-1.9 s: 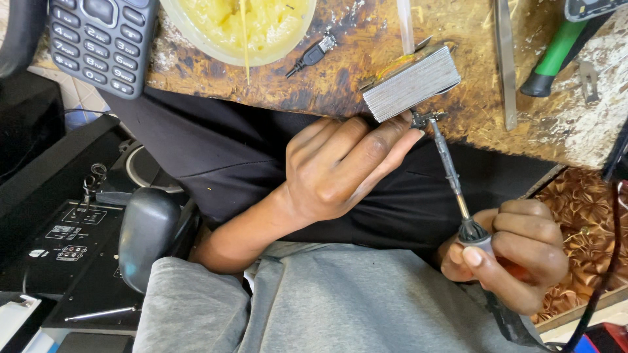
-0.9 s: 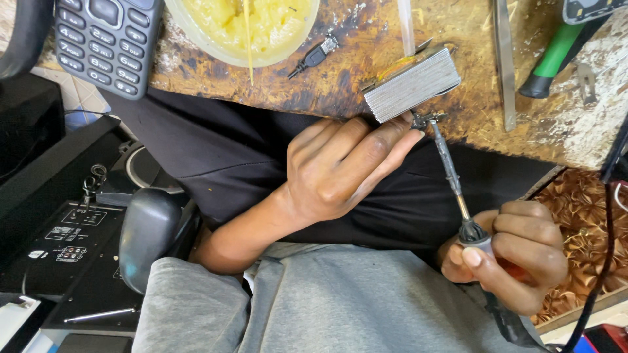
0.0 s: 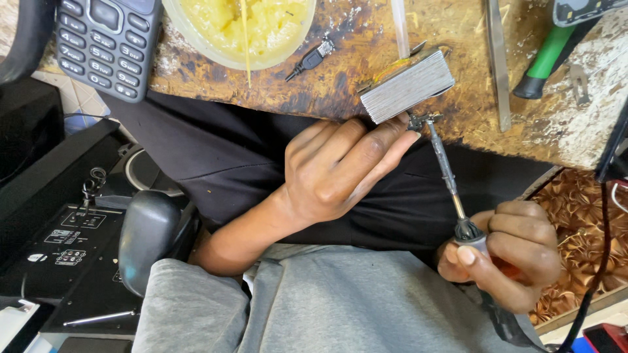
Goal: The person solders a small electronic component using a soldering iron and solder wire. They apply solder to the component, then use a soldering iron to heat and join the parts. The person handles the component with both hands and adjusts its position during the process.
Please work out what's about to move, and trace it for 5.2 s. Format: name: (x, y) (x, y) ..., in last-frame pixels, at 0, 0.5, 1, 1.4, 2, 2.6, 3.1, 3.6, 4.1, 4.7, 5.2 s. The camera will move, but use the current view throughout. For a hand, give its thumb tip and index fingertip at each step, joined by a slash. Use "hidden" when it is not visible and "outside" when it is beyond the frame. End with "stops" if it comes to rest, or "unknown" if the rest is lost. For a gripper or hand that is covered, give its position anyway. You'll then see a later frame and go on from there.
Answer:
soldering iron: (465, 225) (464, 227) (462, 225) (456, 224) stops
left hand: (416, 132)/(392, 134) (421, 140)/(403, 116) (419, 135)/(407, 117) (421, 131)/(411, 113) stops
right hand: (457, 254)/(469, 254) (455, 248)/(468, 255) (452, 247)/(463, 255) (442, 247)/(451, 254) stops

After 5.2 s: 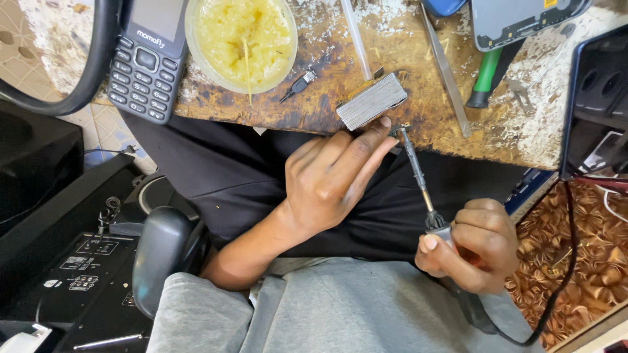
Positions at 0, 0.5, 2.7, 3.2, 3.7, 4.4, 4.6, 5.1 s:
soldering iron: (434, 218) (452, 233) hidden hidden hidden hidden hidden hidden
small dark circuit board: (398, 128) (390, 140) (390, 140) (390, 140) (390, 140) (391, 141) (388, 148) (388, 172)
small black USB plug: (299, 85) (299, 85) hidden (341, 182) (389, 200) (410, 181) (408, 175) (403, 176)
left hand: (393, 143)/(386, 124) (387, 143)/(386, 123) (305, 151)/(305, 155) (336, 206)/(337, 185) (377, 207)/(392, 190) (386, 149)/(388, 133) (381, 151)/(384, 145) (383, 179)/(378, 168)
right hand: (428, 240)/(432, 241) (444, 260)/(453, 257) unknown

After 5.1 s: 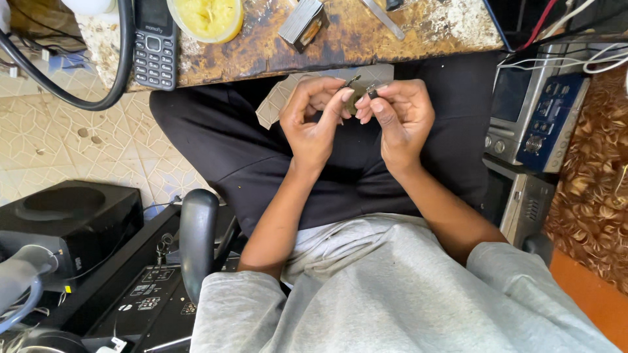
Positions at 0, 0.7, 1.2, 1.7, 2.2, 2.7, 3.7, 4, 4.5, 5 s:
small dark circuit board: (350, 82) (356, 86) (357, 87) (357, 88) (357, 90) (362, 91) (370, 99) (370, 101) (368, 102) (368, 108)
small black USB plug: (373, 93) (363, 95) (363, 96) (363, 97) (362, 98) (365, 97) hidden hidden hidden (376, 107)
left hand: (349, 91)/(340, 81) (347, 88)/(346, 81) (348, 89)/(346, 82) (349, 91)/(346, 84) (348, 91)/(347, 86) (352, 95)/(351, 88) (359, 104)/(361, 96) (368, 107)/(367, 94) (362, 104)/(365, 104) (358, 112)/(367, 107)

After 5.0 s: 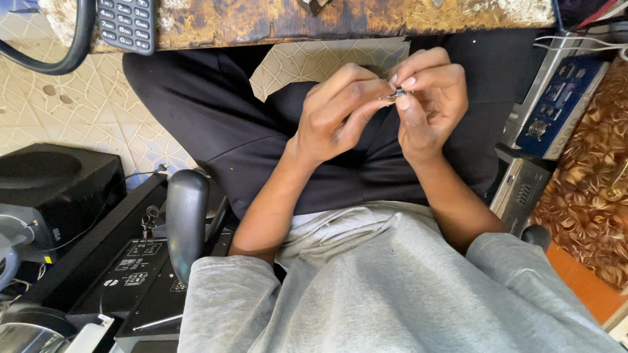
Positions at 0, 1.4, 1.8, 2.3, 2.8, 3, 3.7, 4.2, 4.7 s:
small dark circuit board: (392, 95) (401, 109) (390, 97) (395, 85) (390, 85) (390, 86) (393, 73) (395, 76) (393, 71)
small black USB plug: (401, 94) (409, 119) hidden hidden hidden hidden hidden hidden hidden
left hand: (380, 101)/(391, 94) (381, 110)/(407, 121) (388, 104)/(389, 94) (383, 93)/(394, 86) (380, 90)/(390, 86) (382, 90)/(390, 86) (383, 79)/(385, 81) (383, 86)/(388, 80) (379, 78)/(381, 81)
right hand: (406, 93)/(412, 88) (409, 121)/(415, 118) (406, 94)/(411, 87) (405, 83)/(411, 75) (398, 82)/(405, 76) (397, 82)/(405, 77) (395, 73)/(398, 69) (396, 76)/(400, 74) (393, 76)/(396, 69)

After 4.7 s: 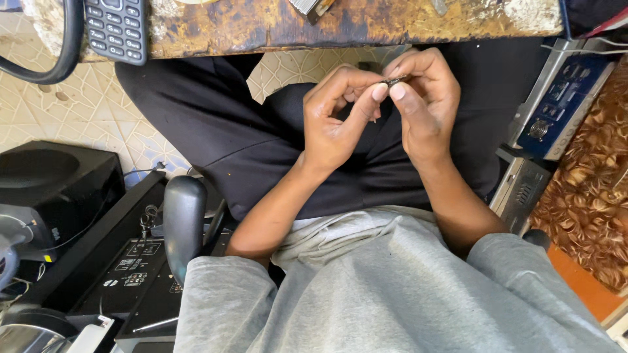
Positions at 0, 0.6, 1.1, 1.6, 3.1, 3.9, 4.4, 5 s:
small dark circuit board: (395, 80) (390, 87) (385, 89) (384, 87) (383, 87) (375, 76) (364, 68) (377, 75)
left hand: (381, 88)/(383, 91) (386, 93)/(385, 90) (385, 92)/(384, 89) (384, 91)/(383, 88) (383, 89)/(381, 87) (375, 82)/(375, 79) (361, 73)/(365, 70) (375, 80)/(376, 77)
right hand: (396, 85)/(399, 77) (400, 86)/(402, 81) (395, 89)/(399, 83) (394, 88)/(399, 83) (397, 86)/(397, 79) (387, 86)/(394, 72) (392, 84)/(386, 67) (399, 79)/(390, 72)

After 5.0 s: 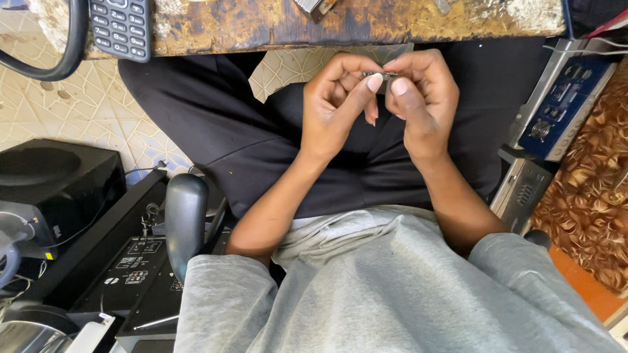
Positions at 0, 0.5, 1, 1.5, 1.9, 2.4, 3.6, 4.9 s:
small dark circuit board: (379, 75) (388, 78) (387, 81) (386, 82) (385, 85) (388, 76) stops
left hand: (377, 79)/(378, 76) (385, 85)/(381, 76) (381, 87)/(379, 88) (379, 89)/(378, 91) (380, 90)/(380, 93) (380, 82)/(380, 76) (383, 88)/(385, 79) (382, 86)/(380, 85)
right hand: (401, 78)/(392, 71) (400, 77)/(402, 77) (391, 82)/(394, 81) (390, 84)/(394, 86) (391, 83)/(393, 88) (396, 76)/(398, 78) (395, 79)/(397, 81) (395, 77)/(395, 75)

